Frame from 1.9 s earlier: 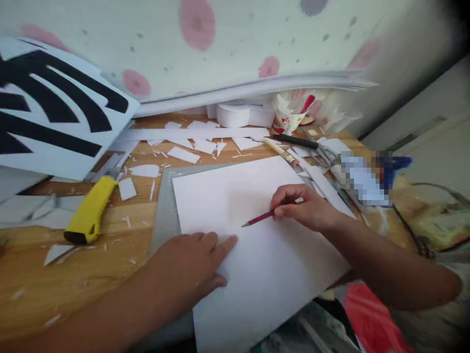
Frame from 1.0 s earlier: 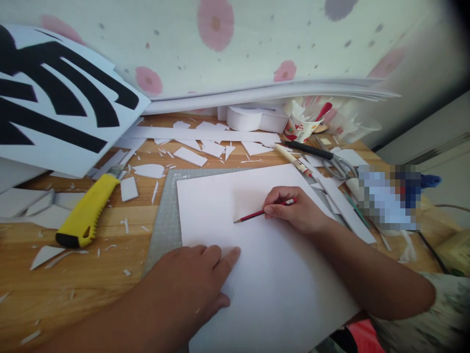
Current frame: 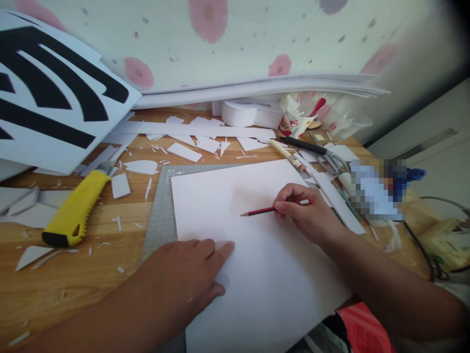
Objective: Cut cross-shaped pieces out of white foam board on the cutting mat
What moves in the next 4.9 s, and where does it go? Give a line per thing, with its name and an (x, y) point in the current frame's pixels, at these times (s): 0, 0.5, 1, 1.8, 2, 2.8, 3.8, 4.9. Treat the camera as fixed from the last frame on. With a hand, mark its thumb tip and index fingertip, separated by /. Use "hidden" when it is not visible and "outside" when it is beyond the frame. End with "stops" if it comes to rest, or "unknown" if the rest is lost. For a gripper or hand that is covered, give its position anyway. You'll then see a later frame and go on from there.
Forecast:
white foam board sheet: (251, 247) (251, 247) (259, 246) (277, 239) (277, 243) (278, 257) stops
red pencil: (270, 209) (272, 207) (277, 269) (292, 309) (314, 327) (312, 303) (310, 307) (313, 304)
left hand: (210, 279)/(230, 250) (211, 278)/(230, 249) (194, 210)/(189, 190) (217, 231)/(215, 214) (213, 228)/(215, 206) (221, 257)/(213, 222) (221, 260)/(215, 219) (224, 263)/(215, 222)
right hand: (271, 203)/(279, 206) (271, 201)/(279, 204) (290, 303)/(272, 288) outside/(285, 330) outside/(306, 347) (313, 322)/(318, 319) (306, 316)/(314, 318) (307, 311)/(320, 316)

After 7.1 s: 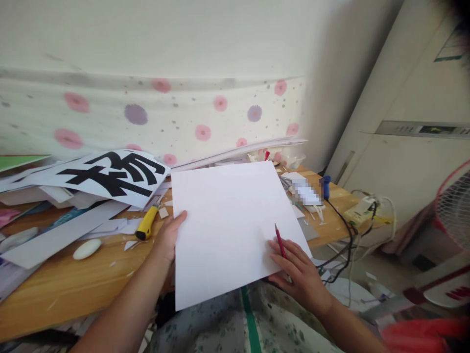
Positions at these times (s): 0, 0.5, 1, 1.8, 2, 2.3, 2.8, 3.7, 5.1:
white foam board sheet: (232, 226) (223, 240) (235, 225) (241, 233) (239, 235) (239, 235) (239, 235) (236, 228) (233, 223)
red pencil: (281, 245) (268, 243) (291, 205) (282, 196) stops
yellow utility knife: (148, 222) (148, 222) (148, 222) (148, 222) (148, 222) (150, 218) (190, 230) (321, 254) (289, 215)
left hand: (190, 213)/(192, 212) (187, 225)/(184, 224) (195, 225)/(192, 217) (205, 241)/(204, 232) (181, 233)/(183, 232) (151, 227)/(150, 218) (188, 238)/(181, 231) (217, 283)/(238, 264) (230, 277)/(231, 244)
right hand: (271, 273)/(271, 258) (266, 265)/(261, 257) (286, 222)/(283, 218) (282, 210)/(279, 207) (273, 223)/(267, 216) (260, 274)/(249, 252) (241, 258)/(233, 239) (309, 255)/(305, 239) (277, 208)/(270, 207)

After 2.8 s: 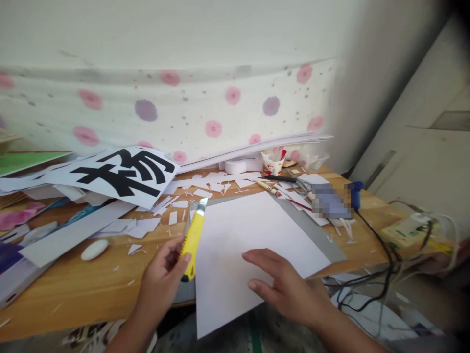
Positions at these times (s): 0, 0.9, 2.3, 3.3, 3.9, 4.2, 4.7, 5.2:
white foam board sheet: (248, 247) (243, 242) (243, 236) (243, 235) (242, 232) stops
yellow utility knife: (193, 241) (353, 289) (312, 235) (308, 221) (278, 223) (266, 229) (268, 232) (265, 237)
left hand: (189, 252)/(184, 240) (221, 304)/(245, 285) (236, 296)/(239, 257) (229, 254)/(236, 233) (226, 257)/(230, 235) (226, 257)/(232, 236) (227, 256)/(235, 239) (230, 257)/(237, 236)
right hand: (249, 284)/(241, 258) (335, 288)/(328, 263) (296, 224)/(286, 220) (290, 215)/(290, 223) (254, 223)/(255, 213) (247, 230)/(245, 221) (251, 233)/(246, 226) (249, 236)/(242, 227)

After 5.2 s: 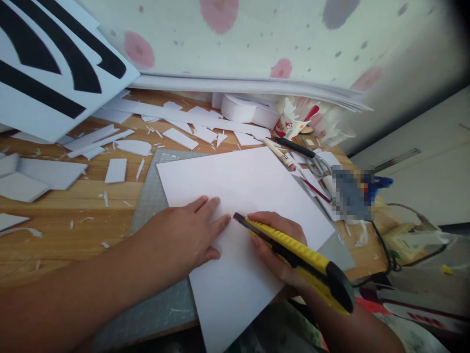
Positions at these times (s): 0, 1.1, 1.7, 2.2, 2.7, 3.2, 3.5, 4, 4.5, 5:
yellow utility knife: (295, 255) (308, 288) (330, 324) (344, 347) outside outside (323, 278) (297, 254) (294, 261) (314, 292)
left hand: (212, 249)/(226, 219) (214, 242)/(225, 219) (215, 241)/(225, 215) (215, 239)/(226, 214) (213, 234)/(226, 214) (211, 235)/(220, 215) (210, 242)/(218, 220) (210, 249)/(222, 217) (211, 250)/(220, 221) (215, 244)/(219, 220)
right hand: (257, 237)/(248, 222) (266, 267)/(258, 246) (279, 290)/(270, 266) (288, 306)/(277, 282) (305, 340)/(292, 308) (359, 336)/(347, 301) (275, 258)/(273, 237) (257, 237)/(252, 222) (256, 242)/(249, 226) (268, 268)/(258, 248)

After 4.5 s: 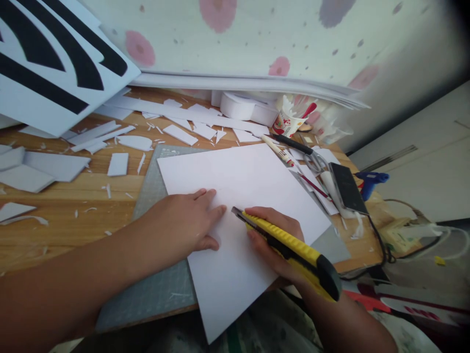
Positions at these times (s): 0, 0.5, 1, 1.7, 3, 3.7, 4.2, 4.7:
yellow utility knife: (288, 247) (307, 275) outside (354, 278) (295, 215) (302, 221) (314, 226) (294, 201)
right hand: (253, 230)/(245, 216) (263, 255)/(254, 235) (309, 326)/(294, 309) (299, 256)/(296, 230) (258, 217)/(248, 206) (265, 220)/(252, 212) (271, 226)/(261, 215) (251, 206)/(245, 200)

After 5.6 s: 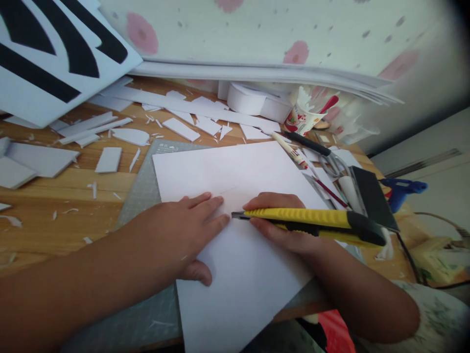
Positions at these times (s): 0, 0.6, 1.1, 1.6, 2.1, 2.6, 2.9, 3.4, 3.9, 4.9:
yellow utility knife: (310, 222) (316, 228) (317, 223) (316, 225) (318, 237) (328, 246) (337, 250) (342, 234) (317, 229) (338, 238)
right hand: (251, 220)/(244, 214) (256, 225)/(249, 220) (254, 223)/(248, 215) (251, 221)/(245, 217) (258, 225)/(250, 222) (264, 229)/(257, 226) (272, 233)/(264, 231) (273, 226)/(267, 221) (259, 224)/(253, 217) (269, 230)/(261, 226)

